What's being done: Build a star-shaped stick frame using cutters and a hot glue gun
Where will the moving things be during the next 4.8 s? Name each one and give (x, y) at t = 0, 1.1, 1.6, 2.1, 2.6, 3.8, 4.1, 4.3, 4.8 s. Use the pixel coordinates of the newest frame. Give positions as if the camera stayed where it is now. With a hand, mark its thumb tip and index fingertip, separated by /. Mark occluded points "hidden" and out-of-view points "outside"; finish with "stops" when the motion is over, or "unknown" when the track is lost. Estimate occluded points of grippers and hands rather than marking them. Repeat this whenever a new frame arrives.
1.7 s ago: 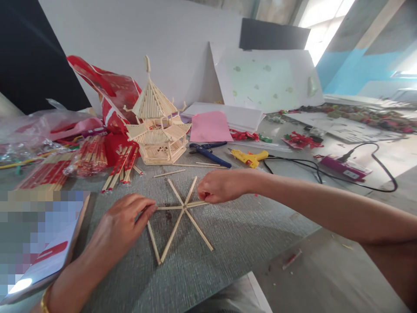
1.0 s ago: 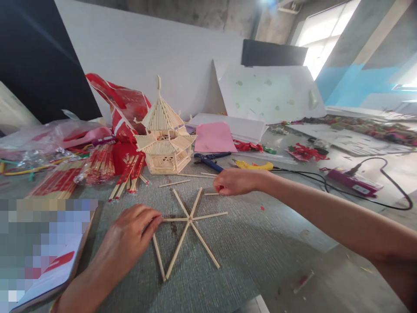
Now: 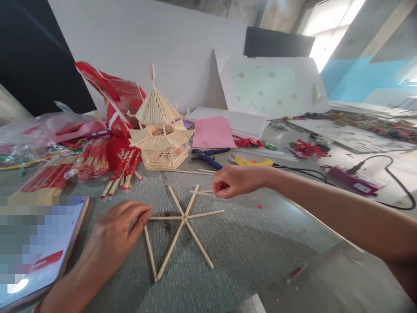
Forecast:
short wooden stick: (205, 191) (214, 207) (206, 206) (212, 199) (206, 194) stops
short wooden stick: (207, 170) (207, 170) (207, 170) (207, 170) (212, 172) hidden hidden hidden (218, 177)
left hand: (150, 215)/(150, 213) (153, 217)/(153, 216) (197, 210)/(195, 218) (199, 202)/(196, 207) (176, 193)/(176, 194) (164, 203)/(164, 203) (163, 204)/(163, 203) (160, 201)/(161, 201) (160, 202)/(161, 203)
right hand: (223, 193)/(221, 197) (218, 209)/(218, 213) (218, 208)/(217, 213) (222, 198)/(220, 201) (221, 172)/(219, 176) (211, 210)/(214, 212) (213, 207)/(215, 211) (225, 192)/(224, 195) (225, 175)/(223, 178)

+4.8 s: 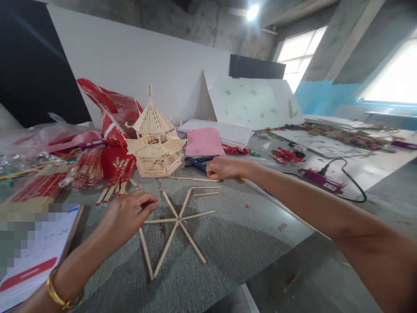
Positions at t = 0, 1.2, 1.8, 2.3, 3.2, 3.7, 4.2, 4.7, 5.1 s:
blue-handled cutters: (197, 163) (197, 163) (197, 163) (197, 163) (197, 163) (197, 163) (197, 163) (197, 163) (206, 164)
short wooden stick: (206, 187) (197, 197) (199, 198) (200, 202) (204, 211) stops
left hand: (156, 202)/(157, 205) (191, 207)/(193, 211) (193, 211)/(192, 217) (191, 211)/(192, 217) stops
right hand: (214, 178)/(213, 181) (212, 208)/(213, 212) (213, 210)/(213, 213) (215, 199)/(217, 205) (249, 206)/(249, 212) (259, 186)/(256, 189) (256, 170)/(244, 160) (206, 176)/(203, 163) (207, 172)/(207, 162)

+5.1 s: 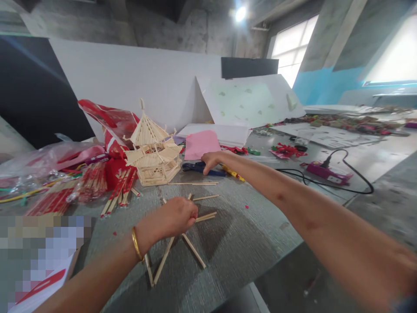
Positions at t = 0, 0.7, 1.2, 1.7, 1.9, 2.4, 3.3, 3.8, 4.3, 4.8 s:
blue-handled cutters: (203, 168) (263, 214) (274, 246) (275, 248) (276, 250) (270, 245) (268, 243) (266, 242) (263, 240) (261, 237)
left hand: (192, 218)/(193, 225) (190, 218)/(192, 226) (188, 218)/(192, 226) (188, 219)/(192, 226) (188, 219)/(192, 226) (189, 219)/(191, 227) (192, 219)/(195, 226) (194, 221)/(195, 228) (197, 223)/(198, 228) (201, 222)/(200, 227)
right hand: (206, 176)/(205, 166) (267, 225)/(261, 226) (279, 258)/(274, 257) (282, 262)/(276, 259) (283, 262)/(277, 261) (277, 259)/(277, 265) (274, 257)/(272, 261) (271, 258)/(273, 270) (268, 256)/(268, 266) (269, 255)/(269, 260)

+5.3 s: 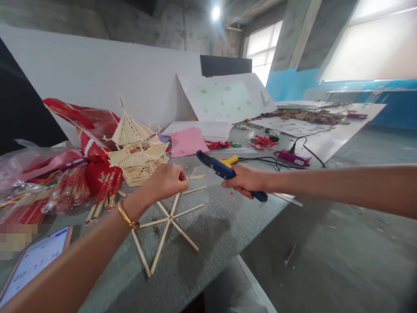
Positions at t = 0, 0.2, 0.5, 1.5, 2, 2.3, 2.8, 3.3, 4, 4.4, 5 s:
blue-handled cutters: (226, 173) (223, 154) (218, 169) (220, 170) (182, 154) (188, 157) stops
yellow hot glue gun: (229, 161) (229, 161) (229, 161) (229, 161) (229, 161) (229, 161) (215, 160) (193, 177) (176, 202) (174, 202) (185, 199)
short wooden stick: (191, 175) (187, 172) (194, 206) (194, 208) (192, 203) (187, 199) (185, 187) (170, 193) (159, 206) stops
left hand: (183, 185)/(183, 187) (179, 182)/(179, 185) (181, 209)/(183, 214) (182, 209)/(185, 215) (180, 207)/(181, 214) (176, 202)/(177, 209) (177, 196)/(176, 199) (164, 202)/(163, 206) (156, 212)/(156, 217) stops
right hand: (225, 188)/(235, 189) (218, 162)/(220, 167) (213, 173)/(213, 177) (214, 175)/(214, 180) (183, 164)/(189, 158) (199, 149)/(196, 146) (230, 163)/(224, 163) (221, 190)/(224, 182) (201, 218)/(206, 208) (197, 216)/(204, 208) (200, 217)/(209, 207)

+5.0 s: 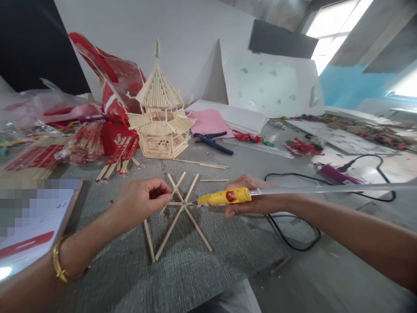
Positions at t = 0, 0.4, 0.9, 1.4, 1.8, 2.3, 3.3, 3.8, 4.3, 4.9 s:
yellow hot glue gun: (226, 197) (235, 195) (247, 197) (255, 198) (261, 199) (262, 199) (261, 199) (250, 199) (252, 199) (258, 199)
right hand: (226, 217)/(236, 208) (232, 216)/(243, 207) (240, 217)/(251, 208) (247, 217)/(260, 209) (253, 217)/(265, 210) (254, 216)/(266, 210) (254, 216)/(263, 210) (245, 216)/(258, 209) (247, 217)/(259, 210) (253, 215)/(267, 210)

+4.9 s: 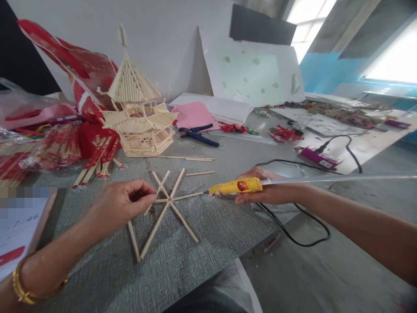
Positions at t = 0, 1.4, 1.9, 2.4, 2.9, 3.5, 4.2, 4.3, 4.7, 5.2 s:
yellow hot glue gun: (237, 186) (235, 152) (238, 150) stops
short wooden stick: (158, 190) (199, 189) (197, 190) stops
left hand: (157, 197)/(153, 201) (186, 188)/(187, 195) (184, 190)/(186, 197) (183, 191)/(185, 199) (183, 190)/(182, 199) (186, 191)/(187, 198) (185, 192)/(185, 199) (186, 191)/(184, 200) (187, 193)/(186, 199) (187, 198)/(184, 200)
right hand: (235, 202)/(249, 195) (246, 155)/(233, 147) (220, 175)/(215, 176) (208, 190)/(202, 193) (207, 190)/(208, 197) (217, 184)/(213, 188) (212, 191)/(215, 196) (213, 191)/(215, 195) (220, 188)/(216, 197) (209, 194)/(208, 197)

